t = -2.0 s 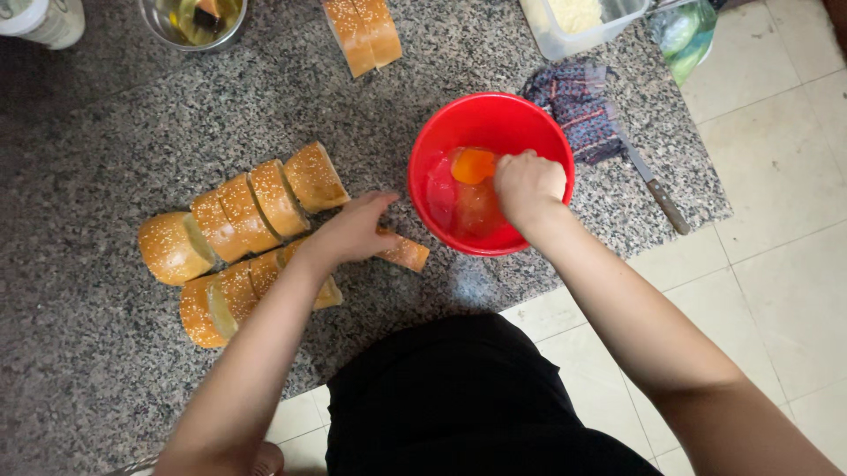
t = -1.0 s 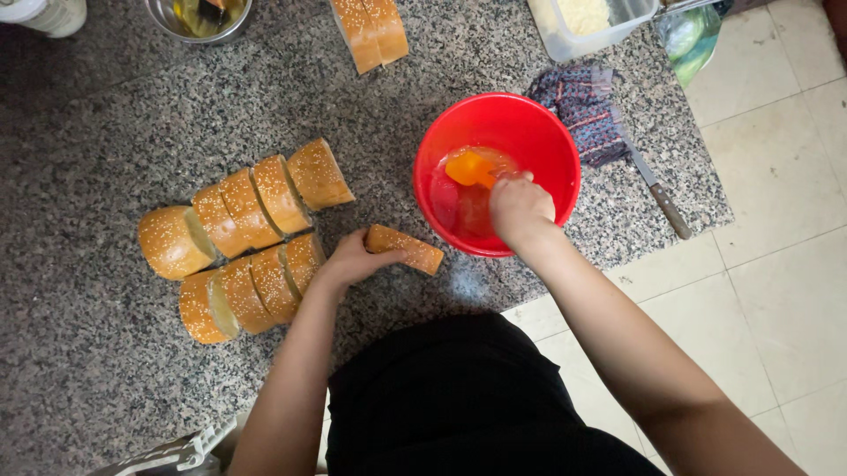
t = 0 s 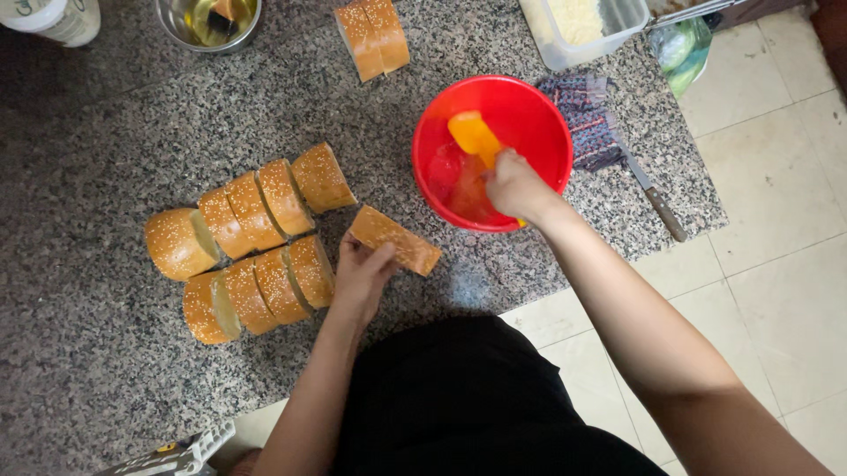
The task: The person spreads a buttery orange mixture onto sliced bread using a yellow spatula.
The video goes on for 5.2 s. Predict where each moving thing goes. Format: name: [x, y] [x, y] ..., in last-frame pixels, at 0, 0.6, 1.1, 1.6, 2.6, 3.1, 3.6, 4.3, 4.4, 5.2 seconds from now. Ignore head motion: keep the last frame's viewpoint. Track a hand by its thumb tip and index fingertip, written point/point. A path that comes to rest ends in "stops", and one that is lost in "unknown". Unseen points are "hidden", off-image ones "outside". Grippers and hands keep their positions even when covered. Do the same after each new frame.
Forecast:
yellow spatula: [484, 145] [468, 186] [485, 235] [470, 211] [462, 198] [449, 207] [485, 152] [443, 242] [436, 262] [487, 203]
sesame bread slice: [396, 241] [379, 227] [377, 222] [402, 242] [387, 236] [386, 243] [379, 233] [366, 211] [365, 209] [383, 258]
left hand: [388, 246]/[367, 225] [327, 210]/[385, 184] [324, 210]/[385, 188] [354, 222]/[407, 200] [339, 227]/[390, 200] [339, 225]/[393, 201] [332, 220]/[388, 197] [322, 210]/[372, 191] [320, 205]/[369, 186] [395, 263]/[342, 209]
right hand: [492, 174]/[497, 167] [494, 222]/[488, 197] [551, 252]/[507, 234] [504, 233]/[488, 215] [496, 219]/[477, 200] [483, 225]/[470, 210] [511, 180]/[505, 159] [490, 258]/[470, 237] [483, 272]/[458, 256] [522, 226]/[513, 204]

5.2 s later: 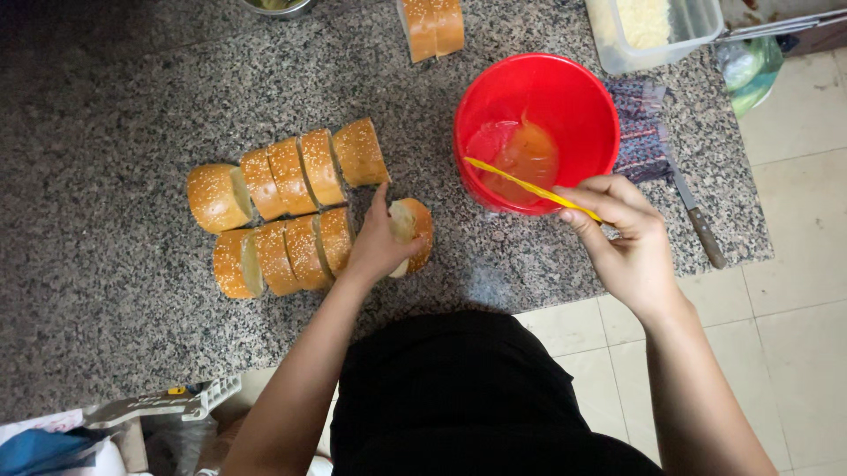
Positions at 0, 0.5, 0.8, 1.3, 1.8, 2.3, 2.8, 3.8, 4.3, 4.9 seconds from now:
yellow spatula: [529, 188] [526, 189] [524, 191] [523, 190] [527, 162] [558, 141] [575, 129] [575, 123] [585, 189] [552, 174]
sesame bread slice: [412, 235] [396, 231] [388, 228] [394, 245] [382, 250] [372, 217] stops
sesame bread slice: [418, 26] [418, 26] [418, 26] [418, 26] [418, 26] [418, 26] [418, 26] [403, 24] [430, 147] [462, 191]
left hand: [423, 242]/[378, 181] [407, 264]/[424, 201] [416, 248]/[446, 216] [391, 270]/[415, 189] [388, 280]/[395, 195] [439, 210]/[423, 155] [471, 140]/[472, 126] [392, 35]/[395, 28] [391, 132]/[445, 128] [428, 170]/[480, 166]
right hand: [563, 216]/[557, 192] [556, 216]/[552, 192] [555, 218]/[551, 194] [554, 217]/[549, 193] [547, 188]/[544, 170] [587, 167]/[584, 145] [601, 145]/[596, 129] [588, 139]/[595, 124] [623, 189]/[600, 187] [585, 178]/[577, 176]

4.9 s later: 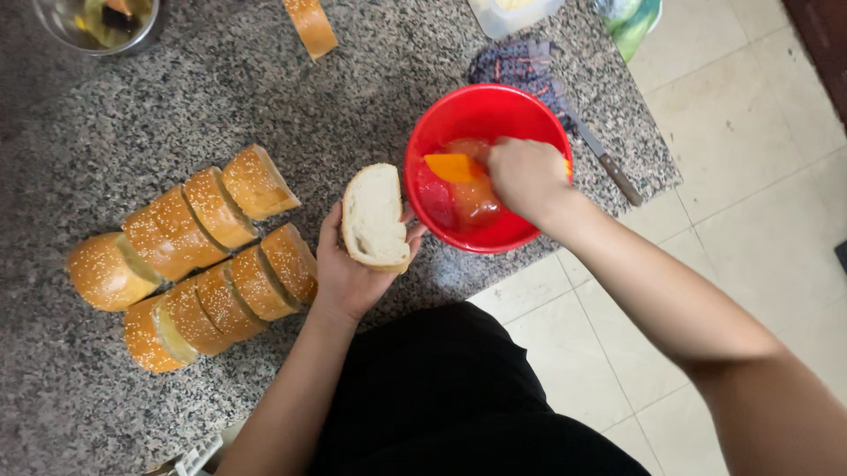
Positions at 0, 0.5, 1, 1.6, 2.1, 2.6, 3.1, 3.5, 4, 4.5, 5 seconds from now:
yellow spatula: [468, 169] [484, 206] [472, 212] [506, 176] [545, 148] [498, 198] [517, 200] [546, 146] [554, 176] [543, 192] [533, 185]
sesame bread slice: [376, 218] [372, 227] [374, 230] [368, 224] [432, 172] [441, 166] [447, 181] [451, 201] [431, 191] [420, 192] [424, 188]
left hand: [336, 201]/[390, 183] [336, 208]/[387, 187] [339, 211]/[391, 191] [331, 212]/[374, 188] [384, 155]/[435, 134] [392, 152]/[444, 129] [399, 162]/[451, 141] [409, 181]/[458, 161] [387, 176]/[432, 156] [377, 175]/[424, 156] [377, 174]/[424, 154]
right hand: [500, 168]/[493, 166] [505, 186]/[508, 192] [490, 203]/[481, 202] [541, 174]/[520, 173] [581, 171]/[560, 154] [562, 220]/[535, 200] [557, 221]/[546, 201] [579, 177]/[573, 156] [570, 199]/[570, 182] [566, 217]/[564, 204] [549, 219]/[550, 198]

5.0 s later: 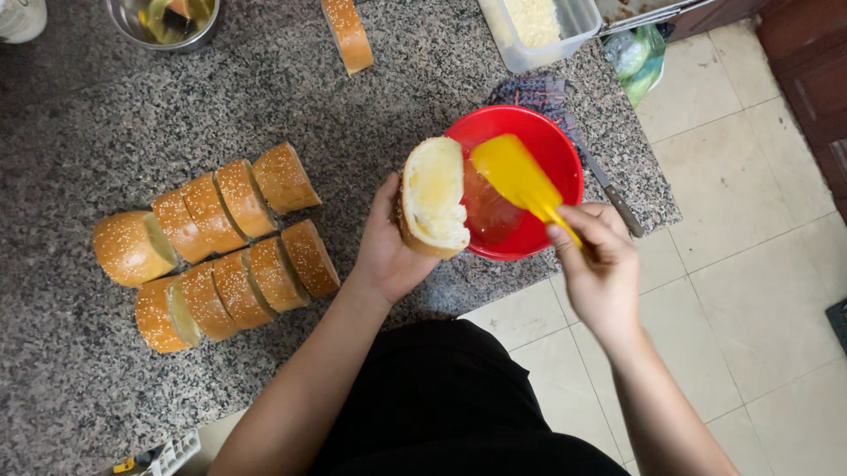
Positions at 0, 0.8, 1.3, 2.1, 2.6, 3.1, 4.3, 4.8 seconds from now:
yellow spatula: [537, 197] [482, 207] [487, 224] [528, 190] [497, 207] [477, 214] [465, 192] [480, 182]
sesame bread slice: [434, 197] [430, 189] [415, 189] [370, 252] [390, 253] [388, 245] [395, 242] [407, 245]
left hand: [395, 176]/[439, 162] [394, 164]/[439, 148] [377, 167]/[421, 154] [384, 274]/[389, 221] [391, 271]/[408, 235] [394, 235]/[365, 181] [401, 254]/[364, 216] [414, 260]/[377, 215]
right hand: [551, 229]/[553, 210] [518, 235]/[512, 213] [521, 240]/[510, 221] [552, 203]/[549, 191] [525, 200]/[524, 202] [498, 218]/[504, 205] [486, 193]/[485, 192] [503, 183]/[498, 179]

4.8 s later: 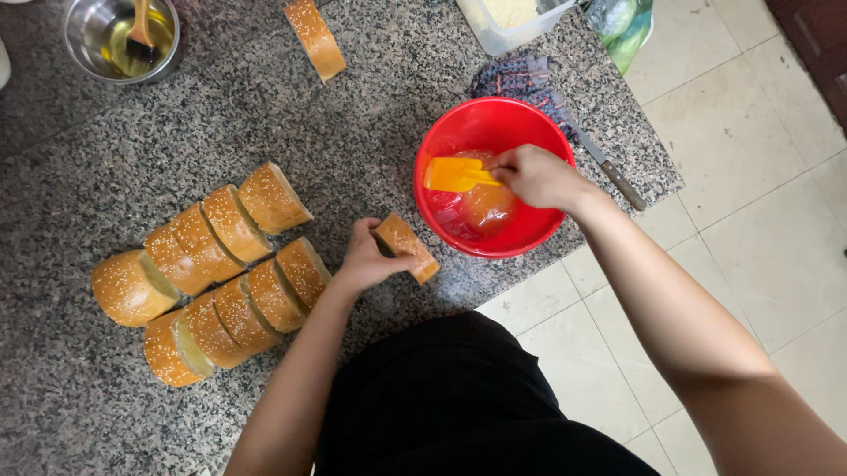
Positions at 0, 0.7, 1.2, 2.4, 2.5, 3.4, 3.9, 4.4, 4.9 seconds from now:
yellow spatula: [474, 176] [490, 169] [421, 221] [478, 196] [484, 197] [482, 201] [473, 245] [483, 208] [481, 185]
sesame bread slice: [408, 247] [401, 242] [358, 233] [388, 259] [386, 256] [383, 249] [378, 243] stops
left hand: [416, 263]/[374, 220] [403, 249]/[360, 217] [309, 249]/[359, 202] [355, 287]/[391, 225] [353, 285]/[390, 224] [357, 289]/[373, 190] [350, 276]/[377, 206] [338, 274]/[365, 218] [344, 260]/[374, 195]
right hand: [497, 175]/[492, 170] [525, 190]/[507, 184] [464, 248]/[449, 223] [505, 208]/[500, 193] [514, 209]/[509, 194] [513, 213]/[503, 198] [514, 254]/[497, 237] [515, 216]/[500, 202] [511, 172]/[512, 174]

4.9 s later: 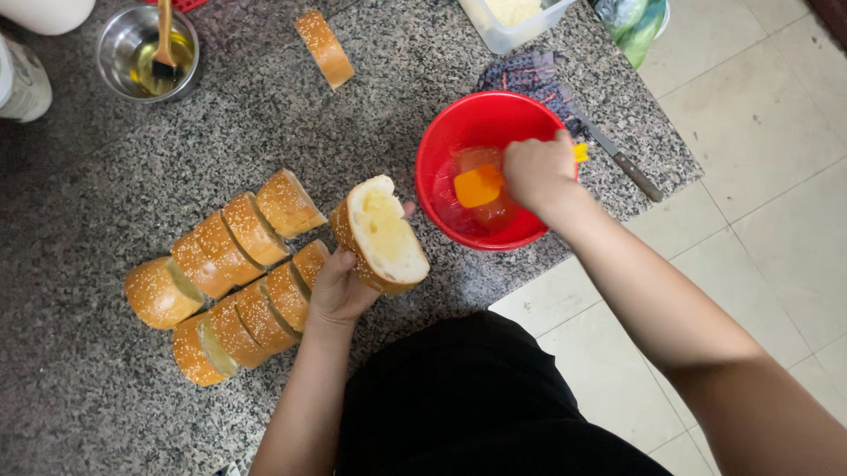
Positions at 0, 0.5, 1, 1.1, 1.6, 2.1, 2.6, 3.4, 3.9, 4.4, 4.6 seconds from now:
yellow spatula: [491, 181] [463, 184] [468, 159] [471, 156] [461, 173] [484, 185] [466, 189] [457, 184] [484, 230] [443, 229] [437, 190]
sesame bread slice: [381, 235] [389, 227] [384, 222] [386, 223] [375, 199] [381, 254] [381, 217] [372, 227] [357, 230] [388, 238] [395, 261]
red plastic bowl: [495, 171] [495, 165] [482, 153] [481, 149] [479, 151] [489, 177] [497, 175] [484, 186] stops
left hand: [352, 255]/[382, 193] [358, 244]/[393, 204] [353, 238]/[387, 188] [356, 238]/[391, 189] [345, 212]/[377, 170] [350, 265]/[382, 207] [346, 229]/[387, 185] [337, 243]/[369, 186] [321, 251]/[361, 176] [353, 264]/[393, 211] [358, 276]/[399, 221]
right hand: [521, 167]/[522, 168] [478, 189]/[482, 180] [487, 158]/[484, 155] [497, 153]/[491, 149] [481, 159]/[480, 154] [509, 179]/[501, 178] [490, 188]/[485, 185] [492, 207]/[473, 180] [534, 213]/[505, 213] [472, 228]/[458, 216] [470, 193]/[461, 180]

